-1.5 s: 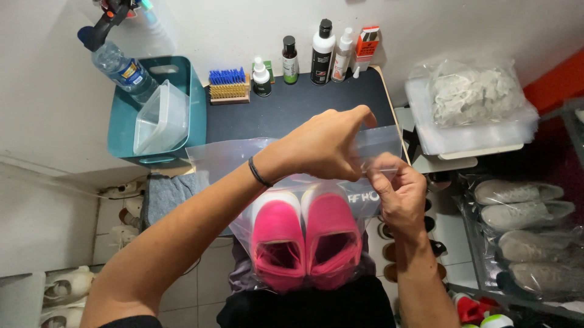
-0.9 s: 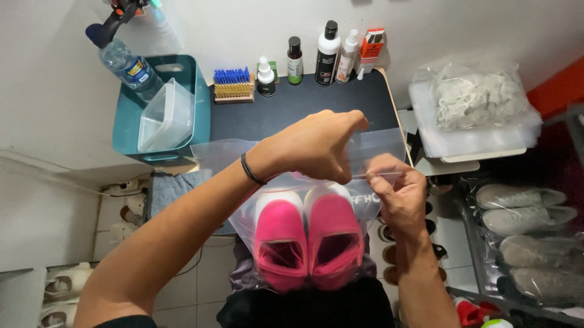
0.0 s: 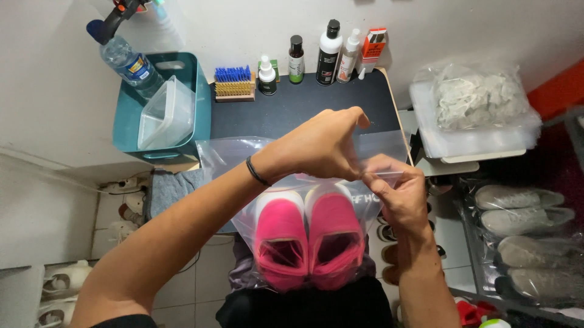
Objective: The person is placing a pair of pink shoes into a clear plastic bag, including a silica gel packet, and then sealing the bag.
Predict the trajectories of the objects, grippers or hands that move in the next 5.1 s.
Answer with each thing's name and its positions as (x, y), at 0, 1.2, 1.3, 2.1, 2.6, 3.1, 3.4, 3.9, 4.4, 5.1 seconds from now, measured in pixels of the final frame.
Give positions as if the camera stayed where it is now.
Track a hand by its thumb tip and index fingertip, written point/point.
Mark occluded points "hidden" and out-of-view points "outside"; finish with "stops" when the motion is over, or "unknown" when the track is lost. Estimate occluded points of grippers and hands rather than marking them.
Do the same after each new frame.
left hand: (358, 169)/(365, 129) (332, 167)/(356, 132) (329, 163)/(352, 130) (315, 162)/(332, 140) (308, 172)/(331, 146) (297, 174)/(325, 144) (299, 176)/(328, 142) (332, 175)/(357, 136) (328, 174)/(351, 137) (298, 178)/(316, 145)
right hand: (362, 175)/(365, 176) (384, 170)/(389, 176) (384, 170)/(389, 176) (355, 173)/(358, 168) (356, 174)/(360, 171) (356, 178)/(359, 173) (351, 179)/(355, 174) (353, 180)/(359, 178) stops

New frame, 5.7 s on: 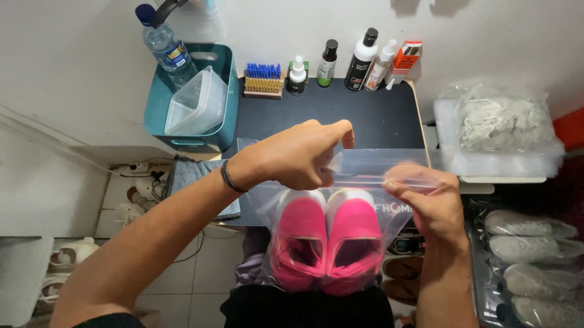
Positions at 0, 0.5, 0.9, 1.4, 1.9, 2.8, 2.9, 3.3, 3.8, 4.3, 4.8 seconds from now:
clear plastic bag with pink shoes: (328, 220) (327, 219) (328, 219) (332, 213) (321, 209) (323, 207) stops
left hand: (327, 172)/(345, 148) (316, 176)/(339, 147) (306, 172)/(324, 147) (290, 167)/(285, 114) (250, 175)/(255, 176) (260, 177)/(266, 178) (266, 179)/(271, 175) (272, 178)/(279, 174) (292, 181)/(296, 175) (304, 179)/(299, 178) (310, 182)/(303, 177)
right hand: (384, 186)/(391, 182) (385, 188)/(392, 185) (389, 187)/(395, 185) (396, 188)/(395, 186) (395, 190)/(397, 185) (397, 190)/(398, 184) (397, 189)/(396, 186) (397, 189)/(396, 185) (396, 188)/(398, 188) (396, 189)/(397, 189) (351, 180)/(350, 172)

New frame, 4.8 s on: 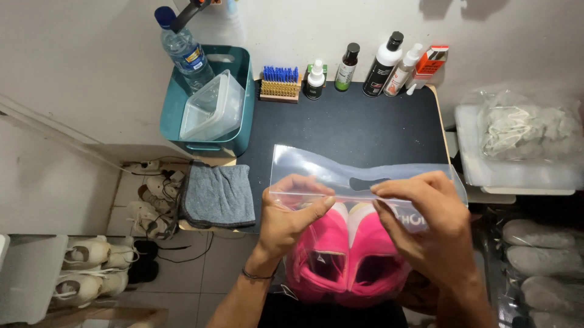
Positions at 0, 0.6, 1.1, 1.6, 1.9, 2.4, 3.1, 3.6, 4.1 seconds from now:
clear plastic bag with pink shoes: (350, 227) (349, 228) (354, 225) (352, 222) (353, 221) (357, 224) (359, 228) (363, 226) (364, 224)
left hand: (333, 199)/(326, 193) (336, 200)/(328, 196) (319, 196)/(312, 191) (287, 189)/(278, 183) (281, 187)/(263, 178) (277, 184)/(260, 175) (287, 191)/(273, 167) (296, 184)/(274, 164) (290, 186)/(273, 169)
right hand: (378, 199)/(378, 192) (344, 200)/(349, 191) (353, 203)/(365, 183) (372, 198)/(381, 181) (383, 200)/(390, 182) (394, 203)/(398, 190) (431, 200)/(493, 167) (425, 201)/(458, 163) (432, 200)/(465, 177)

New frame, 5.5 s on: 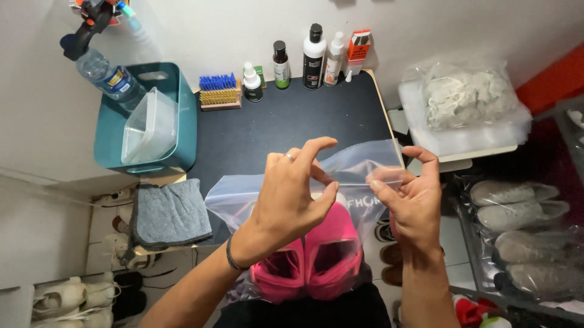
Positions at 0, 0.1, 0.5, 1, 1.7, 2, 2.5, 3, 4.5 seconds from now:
clear plastic bag with pink shoes: (305, 225) (307, 226) (306, 224) (298, 229) (296, 237) (299, 244) (300, 257) (299, 266) (298, 264)
left hand: (333, 186)/(338, 146) (338, 187)/(335, 137) (325, 187)/(330, 147) (306, 197)/(280, 164) (237, 209)/(250, 186) (249, 204)/(264, 189) (227, 224)/(257, 218) (235, 240)/(241, 236) (269, 305)/(252, 239)
right hand: (373, 181)/(406, 150) (361, 189)/(399, 149) (390, 180)/(427, 148) (391, 179)/(421, 161) (368, 195)/(348, 193) (363, 190)/(347, 192) (371, 209)/(357, 202) (356, 238)/(370, 215) (354, 271)/(331, 231)

